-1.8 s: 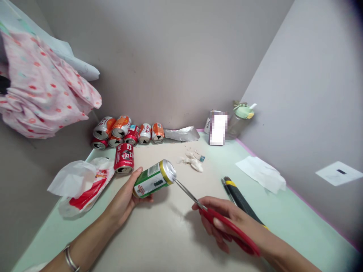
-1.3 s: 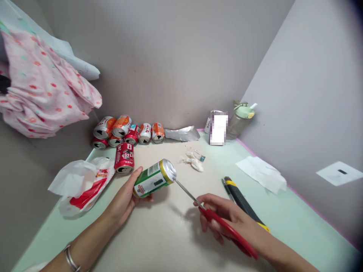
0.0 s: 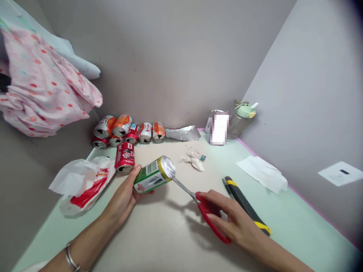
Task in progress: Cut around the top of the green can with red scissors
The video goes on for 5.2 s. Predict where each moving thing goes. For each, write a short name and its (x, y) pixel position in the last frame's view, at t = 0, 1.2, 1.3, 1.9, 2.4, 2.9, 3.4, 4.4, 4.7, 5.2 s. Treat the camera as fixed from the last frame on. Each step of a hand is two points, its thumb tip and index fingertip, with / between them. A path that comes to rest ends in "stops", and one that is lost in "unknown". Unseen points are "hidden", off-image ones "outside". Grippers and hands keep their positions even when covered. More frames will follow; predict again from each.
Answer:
red-handled scissors: (203, 205) (209, 210) (210, 210) (207, 206) (208, 208) (210, 208) (210, 208) (206, 209) (208, 215) (210, 209)
left hand: (142, 167)/(147, 167) (147, 168)/(157, 177) (147, 169)/(157, 178) (143, 168)/(149, 170) (147, 168)/(154, 178) (146, 169)/(153, 173) (143, 171)/(143, 166) (144, 165)/(153, 174) (144, 165)/(149, 171) (142, 170)/(138, 166)
right hand: (203, 212)/(196, 204) (206, 211)/(200, 208) (206, 212)/(200, 209) (205, 207)/(202, 210) (206, 207)/(202, 211) (207, 210)/(204, 213) (208, 210)/(204, 208) (205, 214)/(204, 214) (209, 214)/(206, 224) (208, 203)/(203, 221)

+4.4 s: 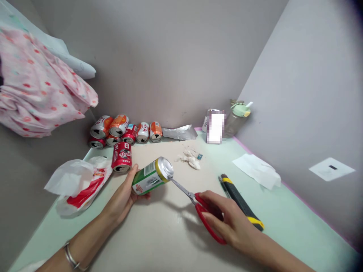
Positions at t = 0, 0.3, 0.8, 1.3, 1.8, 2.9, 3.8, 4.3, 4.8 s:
green can: (152, 176) (151, 176) (146, 172) (152, 176) (154, 177) (154, 176) (154, 173) (154, 173) (149, 172)
left hand: (141, 164)/(150, 173) (140, 164)/(146, 170) (138, 168)/(135, 165) (140, 165)/(146, 172) (144, 168)/(153, 175) (144, 167)/(152, 174) (142, 167)/(148, 169) (142, 168)/(147, 169) (140, 172)/(140, 170)
right hand: (200, 210)/(200, 211) (203, 210)/(201, 220) (202, 200)/(198, 217) (198, 210)/(196, 216) (196, 213)/(201, 216) (200, 213)/(194, 209) (199, 210)/(202, 211) (201, 206)/(197, 209) (202, 207)/(198, 202)

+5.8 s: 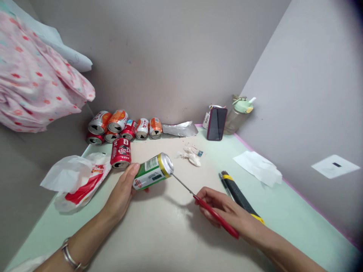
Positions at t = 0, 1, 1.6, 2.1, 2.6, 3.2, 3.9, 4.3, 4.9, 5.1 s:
green can: (153, 172) (147, 168) (153, 171) (154, 174) (153, 171) (153, 170) (155, 173) (155, 172) (154, 172) (151, 180)
red-handled scissors: (204, 204) (204, 203) (204, 207) (204, 205) (205, 201) (203, 201) (206, 203) (207, 203) (206, 203) (200, 213)
left hand: (140, 163)/(146, 170) (139, 165)/(139, 162) (141, 163)/(148, 170) (142, 163)/(145, 161) (153, 181)/(149, 163) (147, 178)/(148, 160) (156, 185)/(152, 167) (156, 184)/(151, 165) (155, 182)/(151, 163) (154, 185)/(147, 170)
right hand: (201, 207)/(200, 211) (201, 202)/(202, 211) (202, 207)/(201, 213) (203, 203)/(199, 212) (201, 199)/(202, 211) (202, 202)/(205, 208) (202, 204)/(203, 209) (210, 204)/(202, 212) (202, 200)/(201, 211) (200, 217)/(198, 218)

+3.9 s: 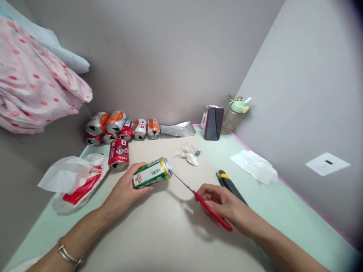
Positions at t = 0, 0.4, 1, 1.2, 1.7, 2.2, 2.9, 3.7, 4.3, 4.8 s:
green can: (152, 173) (152, 172) (152, 171) (148, 180) (148, 176) (147, 176) (136, 208) (146, 186) stops
red-handled scissors: (202, 201) (202, 201) (202, 201) (196, 211) (194, 202) (191, 204) (195, 209) (198, 204) stops
red cola can: (119, 154) (119, 154) (119, 154) (119, 154) (119, 154) (119, 154) (119, 154) (119, 154) (118, 150) (123, 140)
left hand: (154, 184)/(149, 167) (153, 183)/(148, 165) (152, 181)/(148, 162) (150, 185)/(144, 170) (156, 184)/(147, 162) (156, 188)/(146, 162) (149, 192)/(155, 184) (133, 162)/(133, 158) (113, 152)/(111, 145) (105, 139)/(111, 138)
right hand: (198, 202)/(199, 207) (205, 201)/(197, 210) (198, 198)/(197, 209) (196, 214)/(195, 216) (194, 211)/(192, 205) (193, 216)/(191, 208) (195, 215)/(194, 214) (192, 209)/(187, 201) stops

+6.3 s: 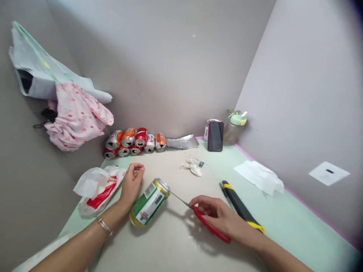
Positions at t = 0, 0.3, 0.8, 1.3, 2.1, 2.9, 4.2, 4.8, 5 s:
green can: (150, 202) (156, 188) (152, 196) (152, 196) (149, 200) (148, 202) (147, 205) (150, 197) (149, 199)
red-handled scissors: (200, 214) (201, 213) (200, 211) (200, 212) (196, 219) (196, 224) (196, 225) (197, 222) (198, 221)
left hand: (146, 165)/(144, 165) (157, 160)/(158, 164) (151, 177)/(160, 183) (151, 185)/(161, 184) (142, 207)/(162, 186) (151, 214)/(162, 195) (148, 204)/(163, 192) (159, 199)/(162, 183) (157, 201)/(163, 187)
right hand: (194, 216)/(189, 211) (194, 215)/(190, 209) (194, 212)/(189, 207) (194, 215)/(190, 208) (200, 225)/(186, 212) (189, 238)/(183, 220) (188, 241)/(184, 224) (190, 224)/(192, 227) unknown

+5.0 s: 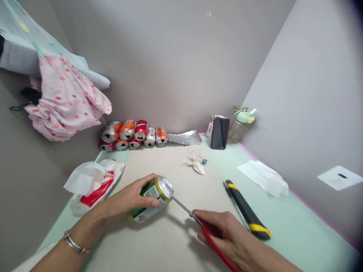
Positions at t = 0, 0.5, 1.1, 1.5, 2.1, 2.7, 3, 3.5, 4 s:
green can: (151, 199) (155, 195) (153, 201) (160, 197) (164, 195) (163, 194) (160, 196) (154, 199) (155, 199)
red-handled scissors: (205, 224) (205, 221) (208, 224) (207, 216) (210, 216) (208, 214) (211, 217) (211, 224) (211, 225)
left hand: (161, 202)/(166, 185) (165, 199)/(165, 181) (161, 196)/(168, 184) (170, 185)/(169, 181) (173, 185)/(166, 176) (171, 184)/(166, 176) (166, 186)/(169, 174) (163, 188)/(169, 186) (161, 192)/(169, 182)

